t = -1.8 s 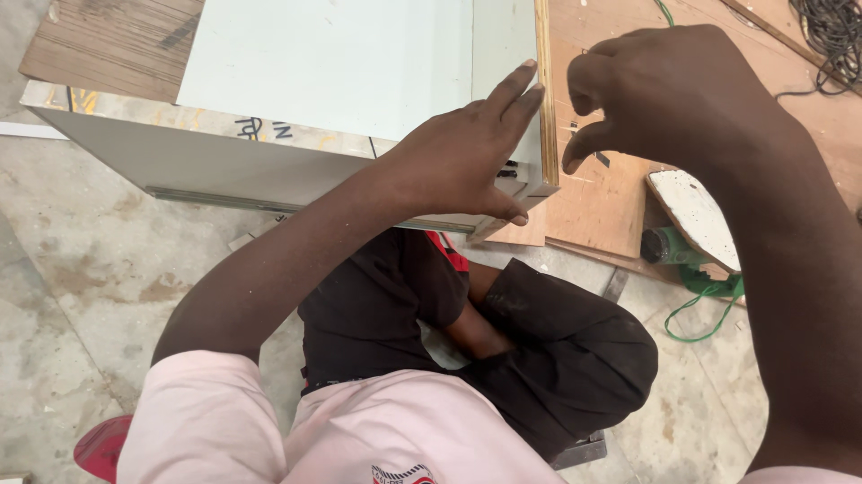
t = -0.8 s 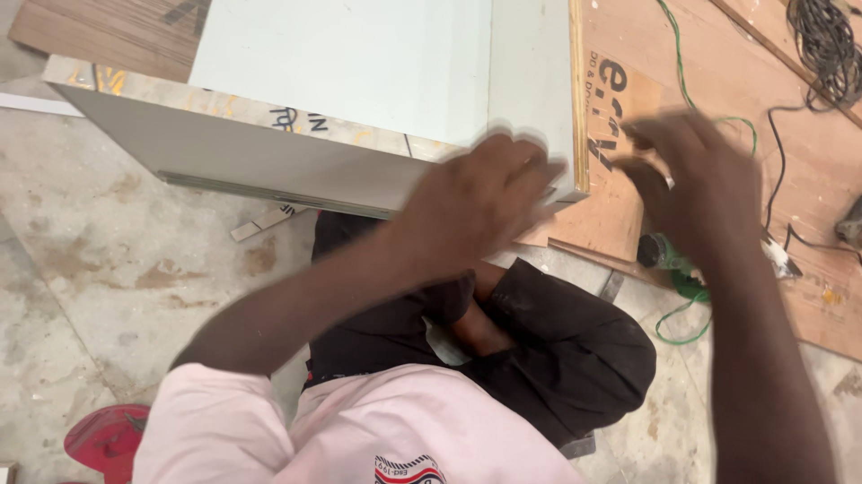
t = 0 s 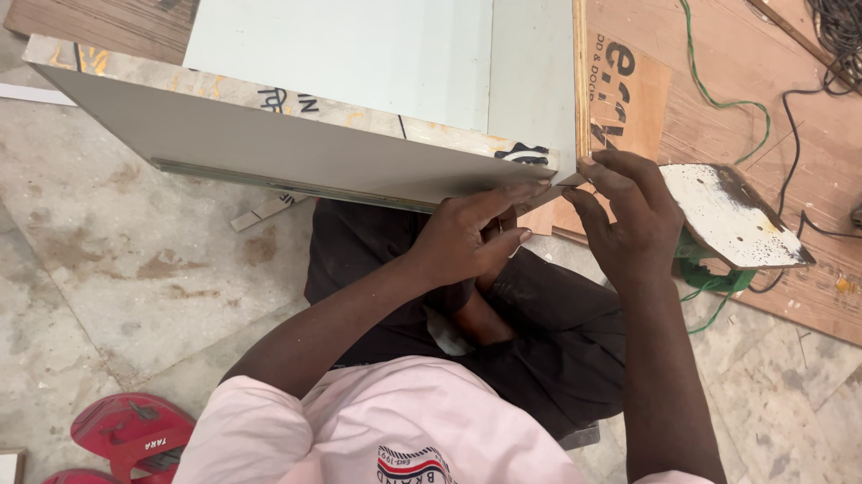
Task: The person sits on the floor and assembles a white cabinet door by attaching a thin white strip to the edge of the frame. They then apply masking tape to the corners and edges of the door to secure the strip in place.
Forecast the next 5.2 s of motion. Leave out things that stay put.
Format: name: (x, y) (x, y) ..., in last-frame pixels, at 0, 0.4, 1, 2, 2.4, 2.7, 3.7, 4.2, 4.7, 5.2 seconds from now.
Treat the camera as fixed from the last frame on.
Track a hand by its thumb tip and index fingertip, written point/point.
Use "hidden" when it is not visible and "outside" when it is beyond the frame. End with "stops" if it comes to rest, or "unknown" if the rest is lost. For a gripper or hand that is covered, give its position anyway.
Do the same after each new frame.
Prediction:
left hand: (524, 237)/(537, 181) (507, 233)/(519, 190) (529, 242)/(552, 188) (563, 198)/(577, 151) (550, 196)/(561, 153) (551, 191)/(574, 133) (540, 189)/(585, 110) (540, 191)/(582, 113) (545, 189)/(582, 109) (558, 180)/(577, 110)
right hand: (566, 191)/(587, 163) (565, 188)/(588, 160) (570, 194)/(619, 149) (552, 214)/(594, 167) (561, 210)/(590, 172) (588, 183)/(597, 153) (490, 201)/(516, 177) (464, 215)/(486, 197) (501, 195)/(524, 180) (498, 195)/(524, 174)

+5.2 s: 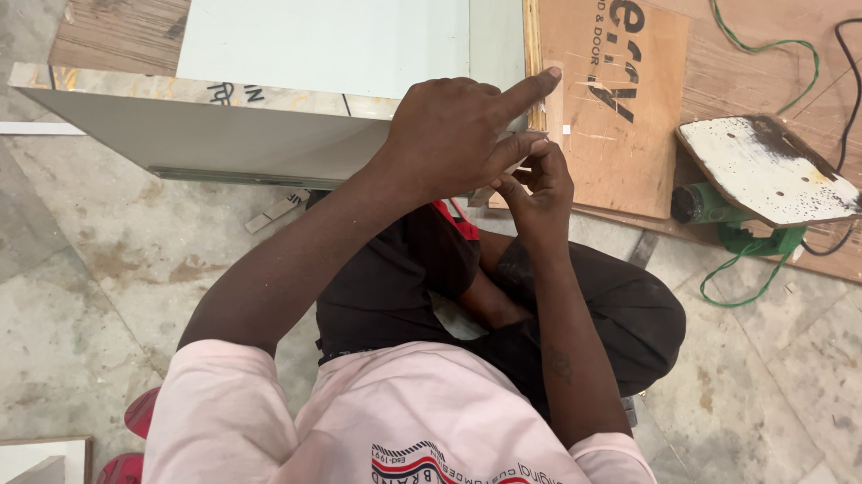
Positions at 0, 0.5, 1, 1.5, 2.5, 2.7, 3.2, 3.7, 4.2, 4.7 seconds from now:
left hand: (538, 147)/(547, 71) (539, 145)/(543, 74) (536, 150)/(545, 72) (538, 149)/(546, 74) (504, 166)/(533, 67) (505, 165)/(534, 66) (502, 169)/(530, 72) (509, 162)/(526, 65) (501, 174)/(522, 62) (506, 156)/(521, 62)
right hand: (489, 174)/(516, 148) (487, 175)/(513, 146) (486, 175)/(514, 143) (486, 175)/(512, 147) (518, 169)/(529, 133) (526, 169)/(530, 141) (546, 153)/(550, 128) (545, 148)/(539, 127) (513, 157)/(542, 110) (506, 139)/(545, 84)

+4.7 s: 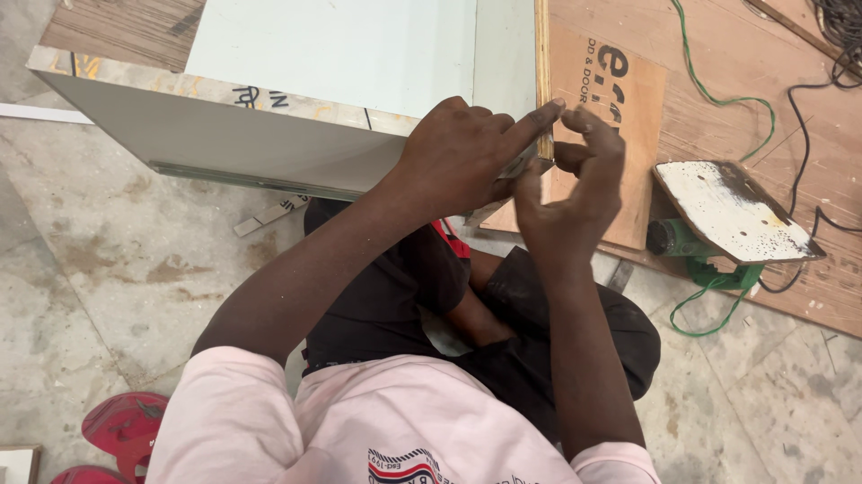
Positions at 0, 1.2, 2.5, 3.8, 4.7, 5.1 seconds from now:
left hand: (528, 180)/(554, 98) (519, 188)/(548, 96) (537, 179)/(576, 102) (534, 185)/(568, 116) (529, 178)/(569, 115) (531, 175)/(561, 118)
right hand: (534, 163)/(581, 118) (556, 179)/(568, 149) (479, 219)/(493, 219) (508, 202)/(522, 208) (505, 200)/(517, 201) (502, 200)/(515, 202)

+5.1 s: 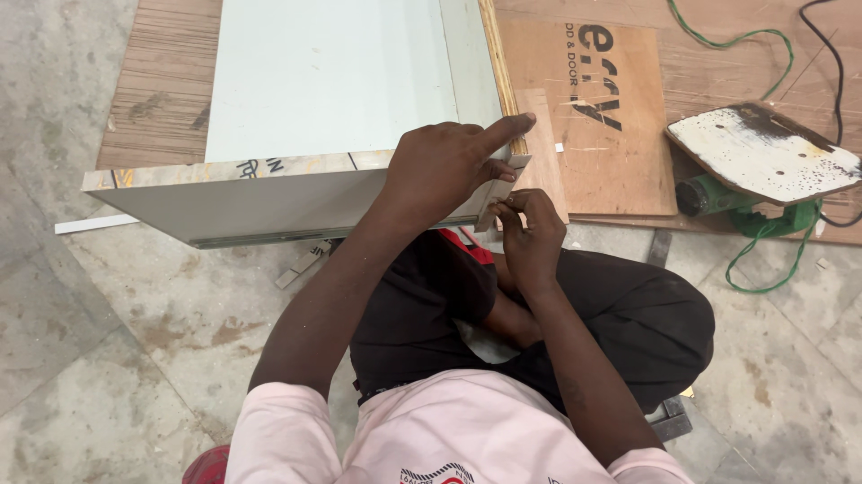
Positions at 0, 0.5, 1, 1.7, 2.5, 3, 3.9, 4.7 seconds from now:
right hand: (497, 204)/(509, 204) (498, 204)/(510, 207) (497, 204)/(508, 205) (491, 200)/(512, 188) (498, 201)/(514, 184) (483, 222)/(491, 210) stops

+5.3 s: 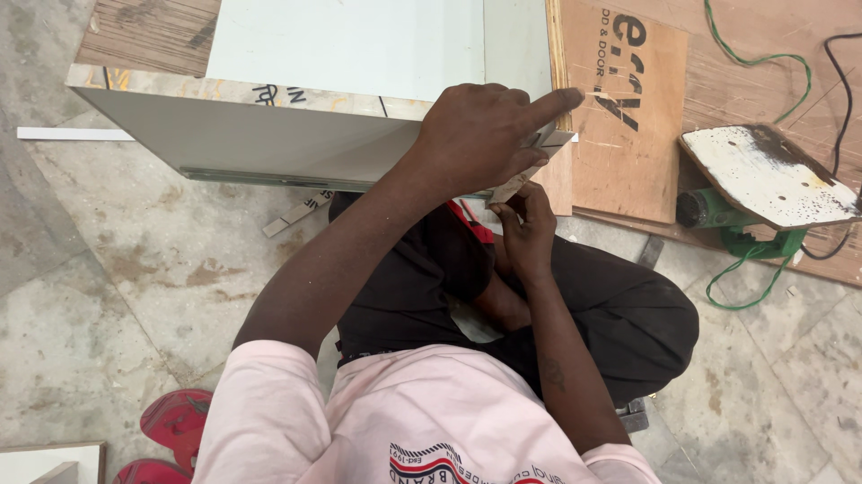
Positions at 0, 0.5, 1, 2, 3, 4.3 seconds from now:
white laminated cabinet drawer frame: (350, 89) (350, 89) (350, 89) (350, 89) (350, 89) (383, 108)
left hand: (545, 161)/(573, 90) (548, 161)/(572, 90) (544, 160)/(570, 88) (551, 159)/(555, 63) (706, 299)/(695, 242) (335, 165)/(334, 157)
right hand: (498, 202)/(507, 185) (497, 203)/(506, 186) (491, 209)/(508, 182) (574, 151)/(556, 126) (661, 227)/(654, 225) (495, 202)/(490, 197)

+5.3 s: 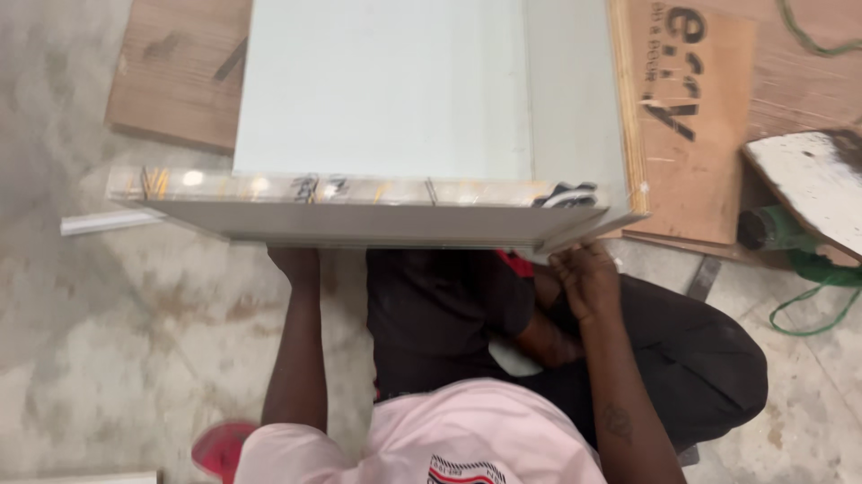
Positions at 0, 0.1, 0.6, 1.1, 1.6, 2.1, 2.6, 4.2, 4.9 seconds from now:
white laminated cabinet drawer frame: (401, 148) (401, 148) (401, 148) (407, 162) (422, 182) (616, 110) (478, 147) (402, 132) (402, 132)
thin tan masking tape roll: hidden (308, 247) (320, 268) (362, 324) stops
cream masking tape roll: hidden hidden hidden hidden hidden hidden hidden (774, 306) (850, 326)
left hand: (312, 222)/(304, 216) (299, 235)/(289, 229) (293, 269)/(290, 255) (333, 247)/(332, 213) (528, 263)/(493, 199) (614, 184)/(551, 105) (563, 157)/(493, 120) (607, 305)/(591, 304) (831, 376)/(839, 337)
right hand: (577, 245)/(573, 231) (582, 242)/(578, 229) (558, 244)/(554, 228) (542, 229)/(537, 203) (504, 244)/(506, 219) (678, 179)/(701, 142) (558, 233)/(565, 212) (761, 327)/(761, 319) outside/(859, 306)

